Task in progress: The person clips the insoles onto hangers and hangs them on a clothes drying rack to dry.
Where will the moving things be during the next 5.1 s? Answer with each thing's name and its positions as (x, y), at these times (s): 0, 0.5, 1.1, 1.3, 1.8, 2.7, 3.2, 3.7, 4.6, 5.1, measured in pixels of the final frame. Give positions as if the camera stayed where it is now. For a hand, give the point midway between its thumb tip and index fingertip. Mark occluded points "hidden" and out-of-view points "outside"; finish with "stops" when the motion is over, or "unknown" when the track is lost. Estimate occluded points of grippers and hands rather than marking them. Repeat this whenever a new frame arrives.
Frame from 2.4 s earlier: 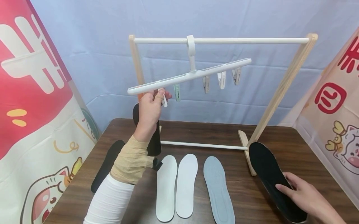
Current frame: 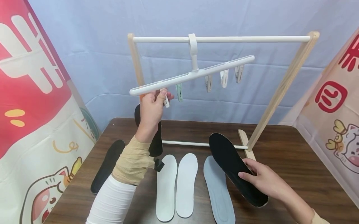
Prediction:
black insole: (237, 169) (231, 166) (225, 164) (224, 163) (216, 162) (206, 158) (202, 155) (196, 150) (189, 143) (186, 140)
right hand: (240, 169) (235, 167) (230, 164) (228, 164) (222, 163) (212, 160) (209, 158) (204, 154) (197, 149) (194, 147)

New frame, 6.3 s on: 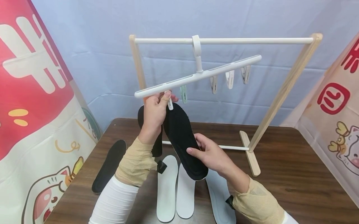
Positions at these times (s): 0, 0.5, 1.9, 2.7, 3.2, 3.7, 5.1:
black insole: (184, 141) (183, 142) (179, 138) (178, 135) (177, 133) stops
right hand: (191, 146) (190, 146) (191, 149) (197, 153) (202, 155) (207, 160) (218, 169)

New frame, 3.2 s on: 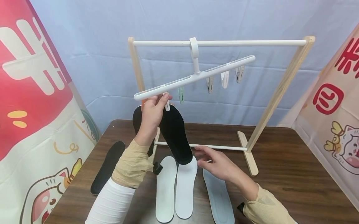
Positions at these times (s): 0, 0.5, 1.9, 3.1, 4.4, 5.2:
left hand: (173, 95) (173, 95) (173, 95) (172, 95) (172, 105) (172, 122)
right hand: (200, 155) (206, 161) (216, 169) (223, 174) (223, 180) (224, 181)

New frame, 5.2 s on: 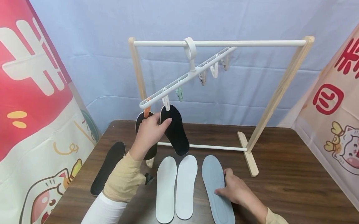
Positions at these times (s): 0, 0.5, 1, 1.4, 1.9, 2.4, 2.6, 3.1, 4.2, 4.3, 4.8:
gray-blue insole: (217, 190) (218, 189) (222, 187) (224, 188) (226, 188) (225, 188) (225, 188) (223, 186) stops
left hand: (171, 122) (169, 131) (165, 141) (174, 139) (183, 116) (183, 98) (182, 95) (185, 88) (191, 90) stops
right hand: (223, 182) (222, 184) (227, 186) (228, 185) (230, 185) (229, 186) (229, 185) (225, 182) (224, 180) stops

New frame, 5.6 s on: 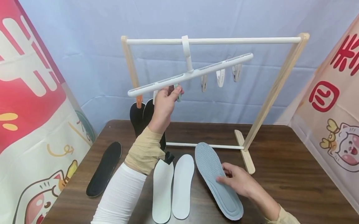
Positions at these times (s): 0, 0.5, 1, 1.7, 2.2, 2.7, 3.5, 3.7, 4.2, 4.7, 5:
gray-blue insole: (217, 181) (214, 179) (213, 178) (210, 173) (207, 170) (205, 168) (200, 163) (199, 162) (199, 158) (195, 153) (193, 151)
right hand: (220, 177) (217, 175) (216, 174) (213, 168) (210, 166) (208, 164) (204, 159) (203, 157) (202, 155) (199, 150) (198, 147)

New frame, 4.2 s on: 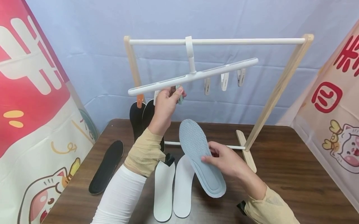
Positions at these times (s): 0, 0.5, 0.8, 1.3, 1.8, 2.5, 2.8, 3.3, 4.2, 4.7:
gray-blue insole: (201, 158) (197, 153) (196, 151) (195, 147) (194, 144) (193, 141) (192, 139) stops
right hand: (204, 155) (201, 150) (200, 147) (200, 144) (199, 140) (198, 137) (198, 136) stops

